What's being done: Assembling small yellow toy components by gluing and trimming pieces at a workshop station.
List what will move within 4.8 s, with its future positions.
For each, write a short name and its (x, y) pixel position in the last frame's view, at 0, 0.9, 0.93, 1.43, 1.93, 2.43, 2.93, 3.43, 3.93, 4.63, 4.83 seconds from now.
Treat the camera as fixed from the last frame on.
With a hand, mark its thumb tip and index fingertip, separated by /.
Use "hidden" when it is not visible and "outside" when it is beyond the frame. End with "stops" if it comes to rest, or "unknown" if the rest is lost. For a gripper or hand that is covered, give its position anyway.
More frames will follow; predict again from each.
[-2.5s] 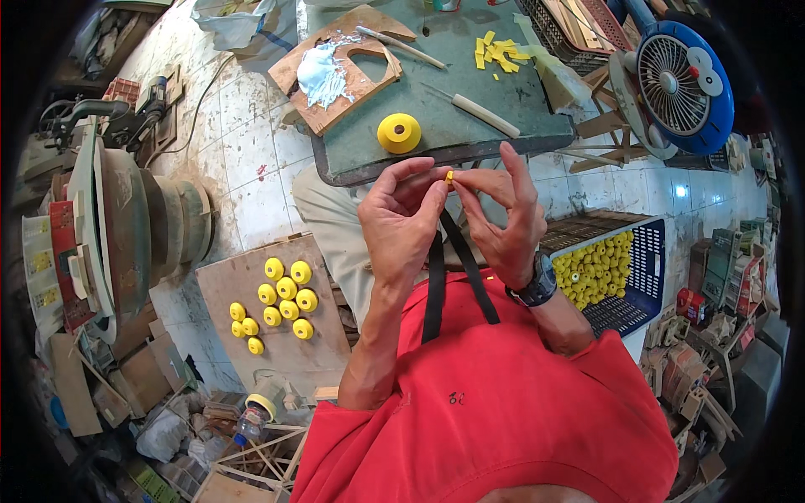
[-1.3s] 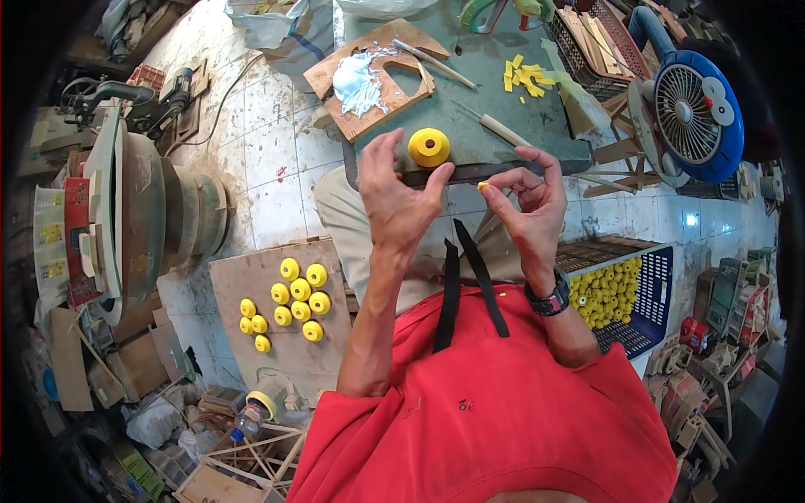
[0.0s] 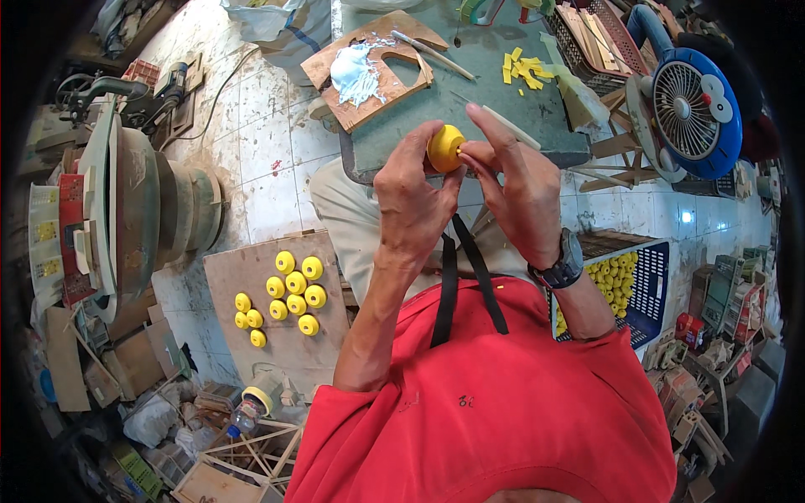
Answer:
yellow round toy body with a hole: (445, 148) (429, 156) (430, 156) (428, 154) (429, 157) (432, 159) (439, 163) stops
wooden-handled awl: (506, 124) (493, 116) (494, 116) (531, 128) (543, 175) (512, 200) (489, 196) (498, 184) (503, 198) stops
left hand: (459, 166)/(438, 126) (433, 148)/(425, 135) (435, 149)/(425, 135) (449, 165)/(425, 134) (443, 156)/(424, 134) (454, 178)/(426, 135) (456, 179)/(434, 138) (455, 179)/(432, 142) stops
right hand: (468, 158)/(474, 104) (496, 130)/(498, 107) (497, 129)/(499, 107) (527, 139)/(528, 111) (542, 179)/(540, 155) (487, 202)/(504, 178) (468, 196)/(481, 176) (476, 189)/(486, 171) (477, 198)/(492, 178) (472, 199)/(485, 180) unknown

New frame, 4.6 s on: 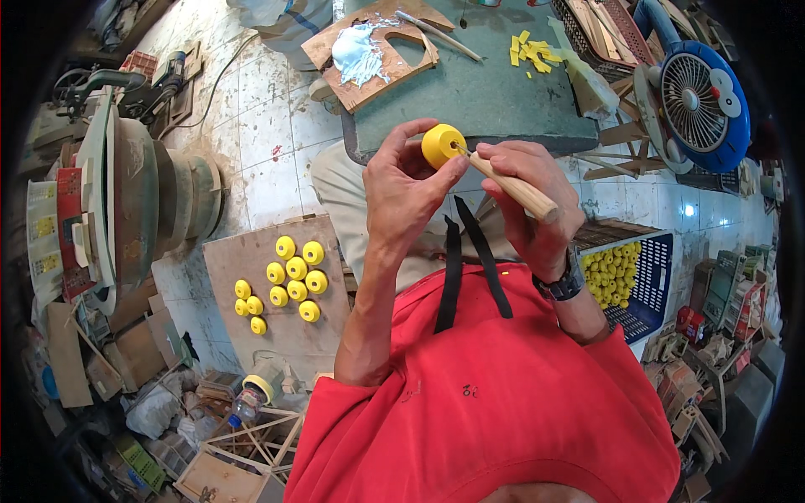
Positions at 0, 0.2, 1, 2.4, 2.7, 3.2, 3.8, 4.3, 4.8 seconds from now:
yellow round toy body with a hole: (444, 146) (445, 146) (447, 145) (450, 146) (449, 146) (453, 146) (457, 149) stops
wooden-handled awl: (506, 181) (508, 180) (515, 178) (527, 193) (517, 184) (524, 186) (509, 167) (533, 169) (515, 176)
left hand: (463, 159)/(439, 127) (463, 158)/(439, 126) (465, 163)/(444, 122) (459, 160)/(444, 123) (458, 160)/(445, 124) (461, 160)/(450, 124) (462, 166)/(455, 126) stops

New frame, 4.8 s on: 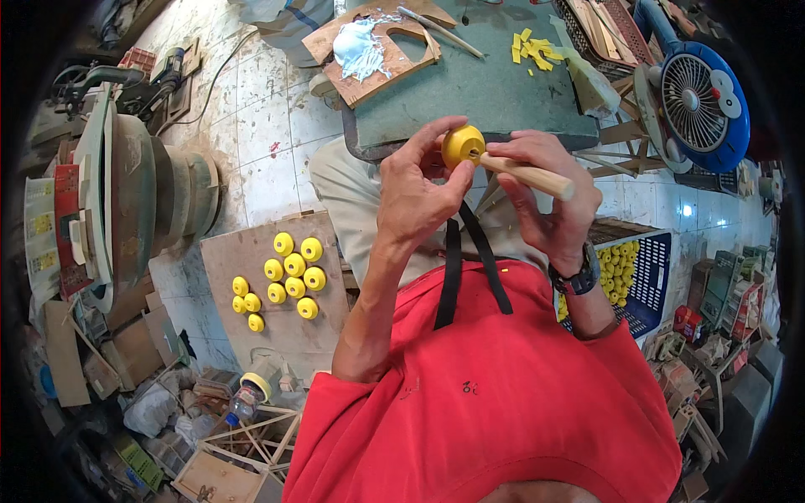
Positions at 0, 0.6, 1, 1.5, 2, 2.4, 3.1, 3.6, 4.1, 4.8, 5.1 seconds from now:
yellow round toy body with a hole: (463, 147) (457, 143) (462, 132) (475, 133) (476, 140) (479, 143) (469, 130) (547, 107) (554, 116) (551, 116) (538, 113)
wooden-handled awl: (518, 172) (592, 170) (579, 164) (525, 186) (522, 180) (517, 179) (584, 177) (585, 190) (563, 166) (565, 152) (602, 172)
left hand: (467, 161)/(463, 124) (462, 153)/(450, 122) (464, 159)/(444, 117) (471, 164)/(454, 117) (473, 167)/(459, 123) (476, 167)/(462, 124) (453, 142)/(438, 118) (488, 140)/(479, 93) (492, 151)/(490, 104) (493, 142)/(489, 103) (484, 139)/(480, 100)
right hand: (495, 175)/(505, 156) (582, 173)/(603, 147) (575, 166)/(585, 146) (503, 187)/(520, 165) (499, 179)/(514, 160) (494, 180)/(511, 155) (574, 176)/(592, 160) (566, 184)/(594, 173) (540, 161)/(566, 150) (546, 152)/(570, 140) (585, 167)/(608, 156)

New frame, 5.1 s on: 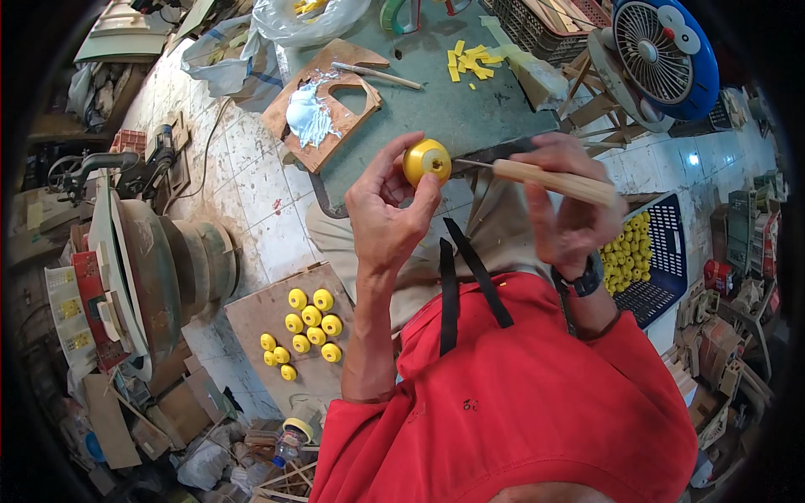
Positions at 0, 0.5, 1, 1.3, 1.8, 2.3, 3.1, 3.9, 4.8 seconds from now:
yellow round toy body with a hole: (426, 163) (429, 161) (412, 124) (414, 121) (286, 347) (248, 351) (257, 349) stops
wooden-handled awl: (543, 179) (599, 171) (560, 171) (535, 167) (486, 166) (441, 202) (408, 240) (462, 258) (461, 107)
left hand: (431, 176)/(420, 138) (424, 176)/(419, 133) (419, 139)/(397, 98) (434, 133)/(409, 91) (297, 338)/(274, 348) (259, 347)/(238, 354) (391, 265)/(362, 245) (430, 256)/(433, 273) (308, 294)/(292, 290)
right hand: (525, 179)/(544, 161) (600, 180)/(615, 157) (571, 173)/(558, 158) (573, 169)/(560, 151) (534, 152)/(516, 139) (481, 178)/(466, 168) (440, 238)/(434, 226) (498, 257)/(483, 248) (495, 121)/(481, 109)

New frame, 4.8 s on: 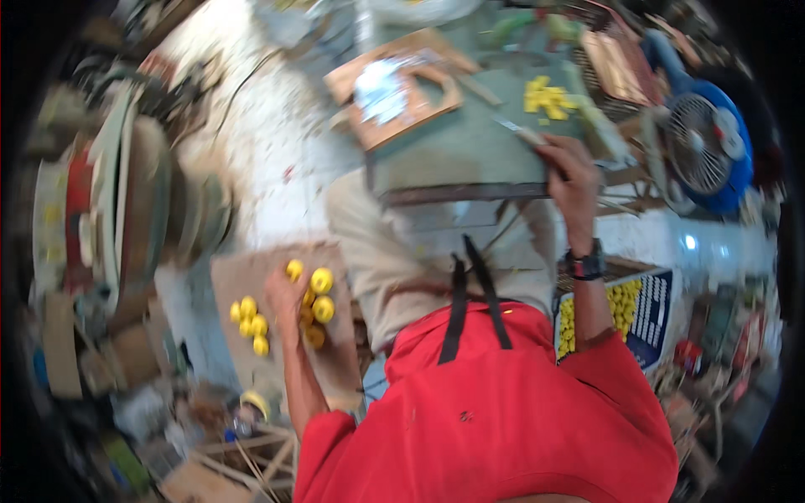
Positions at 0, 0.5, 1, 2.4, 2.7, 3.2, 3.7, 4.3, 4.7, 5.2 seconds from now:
yellow round toy body with a hole: (294, 269) (405, 192) (479, 158) stops
green and red handled scissors: (533, 25) (533, 25) (533, 25) (533, 25) (533, 25) (590, 27) (493, 295) (490, 279) (490, 279) (556, 268)
small yellow strip: hidden hidden hidden (506, 151) (463, 137) (456, 146) (477, 228) (481, 234) stops
left hand: (306, 272)/(289, 263) (406, 211)/(393, 178) (481, 179)/(467, 145) (499, 156)/(496, 144) (446, 137)/(457, 128) (447, 147)/(446, 138) (468, 228)/(451, 217) (471, 230)/(454, 222) (472, 235)/(455, 224) (479, 236)/(478, 229)
right hand: (551, 160)/(544, 145) (548, 107)/(548, 95) (531, 107)/(533, 103) (518, 152)/(522, 130) (556, 39)/(586, 19) (573, 47)/(624, 18) (477, 317)/(469, 273) (472, 286)/(474, 265) (475, 284)/(475, 270) (517, 279)/(546, 228)

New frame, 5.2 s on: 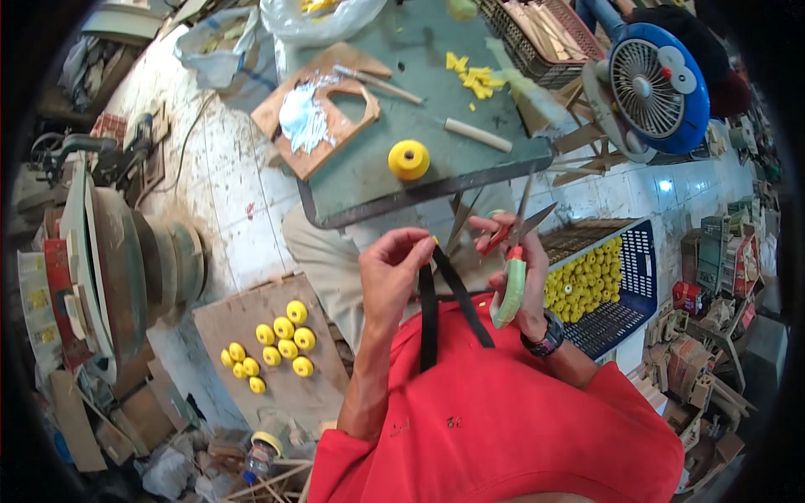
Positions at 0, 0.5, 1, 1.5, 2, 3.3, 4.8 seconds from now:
green and red handled scissors: (514, 254) (545, 221) (550, 233) (544, 212) (535, 146) (481, 234) (438, 19)
small yellow strip: hidden hidden hidden (449, 65) (476, 150) (457, 182) (407, 206)
left hand: (428, 239)/(427, 232) (445, 81)/(453, 78) (454, 62)/(452, 51) (449, 58)/(442, 49) (459, 149)/(450, 129) (455, 185)/(456, 184) (394, 213)/(402, 201)
right hand: (474, 275)/(495, 216) (509, 225)/(535, 188) (522, 233)/(541, 203) (510, 212)/(531, 178) (490, 153)/(514, 115) (456, 253)/(456, 207) (454, 74)/(487, 39)

